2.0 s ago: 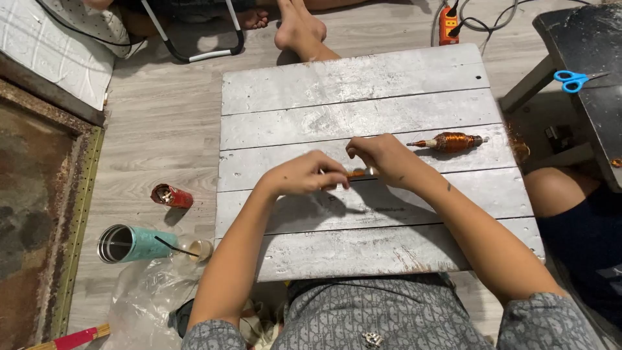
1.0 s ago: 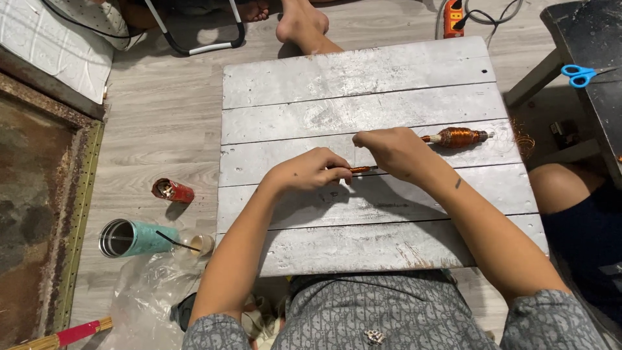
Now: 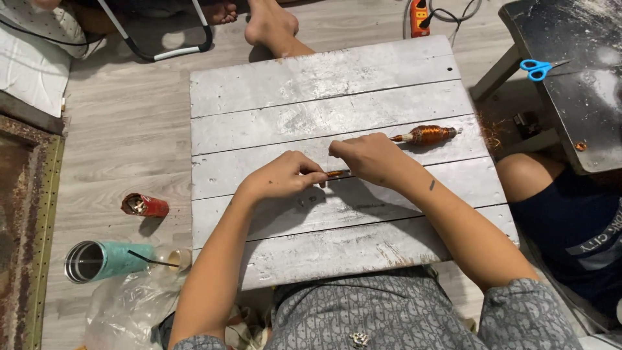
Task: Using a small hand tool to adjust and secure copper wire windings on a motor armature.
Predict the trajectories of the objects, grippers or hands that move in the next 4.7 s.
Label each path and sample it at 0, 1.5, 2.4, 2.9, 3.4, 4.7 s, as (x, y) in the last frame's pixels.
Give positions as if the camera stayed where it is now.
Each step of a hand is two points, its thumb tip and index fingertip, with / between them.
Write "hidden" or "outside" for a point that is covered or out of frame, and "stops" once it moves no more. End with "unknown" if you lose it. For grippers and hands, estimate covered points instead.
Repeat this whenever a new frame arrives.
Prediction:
thin metal tool wrapped in copper wire: (334, 175) (318, 144) (309, 130) (295, 133) (328, 183) (316, 138)
left hand: (320, 176)/(324, 187) (307, 149)/(311, 163) (299, 139)/(303, 154) (288, 142)/(291, 153) (318, 188)/(321, 193) (311, 145)/(317, 154)
right hand: (347, 148)/(329, 148) (344, 156)/(323, 155) (339, 161)/(318, 157) (330, 164)/(318, 166) (334, 140)/(330, 146) (329, 152)/(326, 157)

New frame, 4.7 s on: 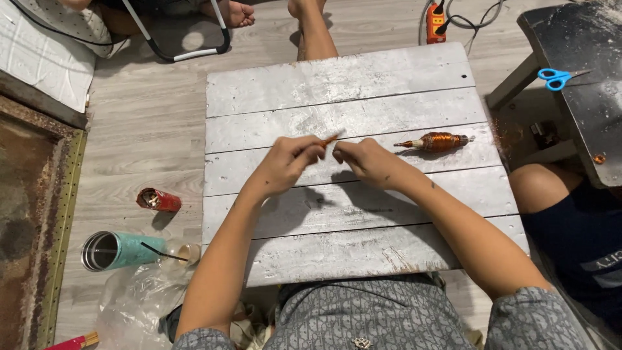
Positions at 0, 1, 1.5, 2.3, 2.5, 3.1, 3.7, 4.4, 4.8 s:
thin metal tool wrapped in copper wire: (328, 140) (326, 136) (340, 151) (344, 161) (348, 175) (337, 160) (341, 156) (337, 133) (342, 138)
left hand: (323, 146)/(329, 156) (315, 140)/(318, 161) (329, 153)/(329, 156) (336, 163)/(336, 160) (341, 176)/(337, 176) (333, 165)/(337, 159) (333, 160)/(338, 155) (323, 151)/(323, 158) (330, 143)/(335, 138)
right hand: (341, 154)/(338, 158) (351, 165)/(334, 162) (353, 163)/(345, 165) (354, 166)/(342, 166) (357, 164)/(340, 160) (355, 157)/(335, 157) (342, 135)/(343, 122) (330, 138)/(324, 109) (350, 144)/(354, 134)

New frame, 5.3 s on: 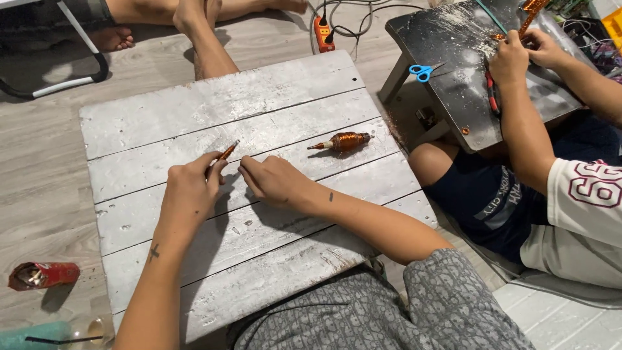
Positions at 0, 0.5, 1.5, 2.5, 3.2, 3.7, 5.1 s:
thin metal tool wrapped in copper wire: (224, 155) (241, 156) (245, 177) outside (164, 160) (148, 214) (202, 196)
copper-wound motor armature: (347, 141) (347, 141) (347, 141) (336, 150) (297, 153) stops
left hand: (222, 162)/(222, 159) (231, 163)/(244, 168) (247, 182)/(241, 201) outside/(11, 221) (164, 169)/(159, 187) (157, 211)/(161, 228) (193, 200)/(201, 211)
right hand: (244, 170)/(248, 173) (246, 161)/(239, 170) (255, 207)/(243, 204) (347, 154)/(329, 145) (232, 177)/(221, 127) (169, 208)/(184, 225) (220, 190)/(219, 197)

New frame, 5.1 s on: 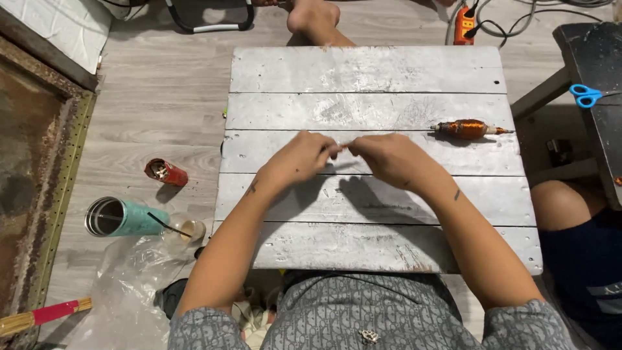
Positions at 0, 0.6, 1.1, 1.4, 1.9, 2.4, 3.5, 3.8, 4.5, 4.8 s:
thin metal tool wrapped in copper wire: (341, 147) (343, 164) (352, 143) (329, 105) (307, 88) (305, 87) (160, 57) (85, 75) (223, 58) (351, 94)
left hand: (334, 148)/(333, 161) (331, 165)/(333, 176) (350, 145)/(339, 160) (331, 110)/(330, 123) (307, 95)/(310, 114) (304, 94)/(309, 112) (167, 63)/(190, 80) (91, 82)/(122, 77) (229, 68)/(240, 74) (350, 102)/(345, 120)
right hand: (360, 146)/(356, 153) (366, 143)/(361, 148) (359, 149)/(356, 157) (409, 113)/(386, 99) (392, 120)/(375, 90) (369, 125)/(363, 124) (419, 128)/(406, 130) (464, 88)/(462, 93) (486, 84)/(482, 51) (349, 120)/(339, 96)

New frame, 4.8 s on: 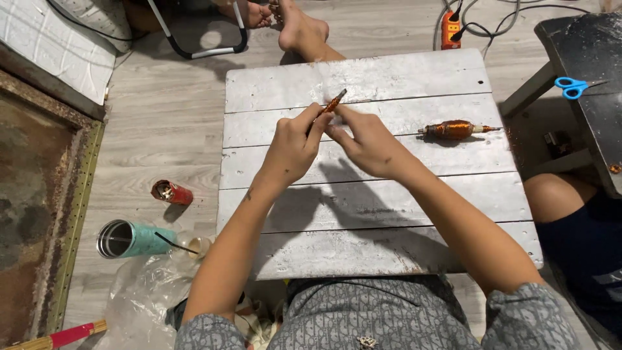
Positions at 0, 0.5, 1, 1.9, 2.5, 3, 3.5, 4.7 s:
thin metal tool wrapped in copper wire: (331, 104) (351, 120) (355, 145) (339, 124) (342, 123) (352, 136) (349, 157) (350, 161)
left hand: (330, 112)/(329, 129) (347, 122)/(338, 140) (353, 145)/(343, 164) (329, 134)/(335, 134) (332, 133)/(331, 128) (340, 139)/(341, 148) (339, 158)/(336, 164) (340, 161)/(341, 177)
right hand: (333, 128)/(323, 107) (353, 141)/(348, 152) (360, 153)/(350, 162) (359, 144)/(352, 140) (358, 150)/(354, 147) (357, 145)/(355, 156) (367, 154)/(357, 154) (362, 151)/(357, 158)

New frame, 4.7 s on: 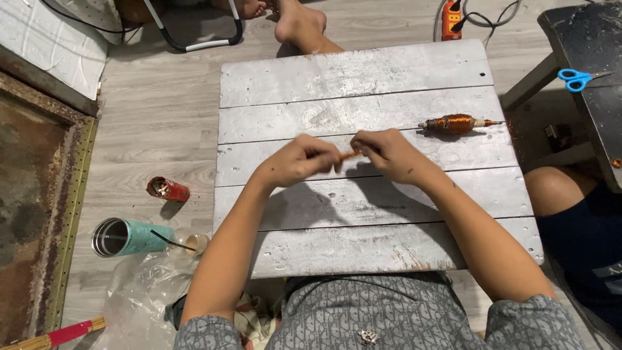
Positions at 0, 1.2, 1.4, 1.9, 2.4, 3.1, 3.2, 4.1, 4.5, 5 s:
thin metal tool wrapped in copper wire: (348, 156) (338, 133) (338, 127) (351, 175) (350, 141) (339, 151) (355, 172) (331, 122) (329, 141) (350, 181)
left hand: (338, 156)/(339, 172) (326, 139)/(328, 154) (325, 133)/(331, 145) (338, 171)/(335, 185) (338, 146)/(338, 161) (334, 151)/(338, 162) (344, 174)/(344, 186) (320, 129)/(322, 146) (321, 145)/(322, 159) (335, 180)/(336, 195)
right hand: (361, 145)/(356, 152) (356, 156)/(343, 154) (354, 158)/(337, 153) (357, 149)/(342, 146) (355, 163)/(344, 161) (358, 157)/(337, 154) (363, 155)/(338, 145) (350, 160)/(338, 158) (353, 148)/(349, 154) (362, 142)/(349, 143)

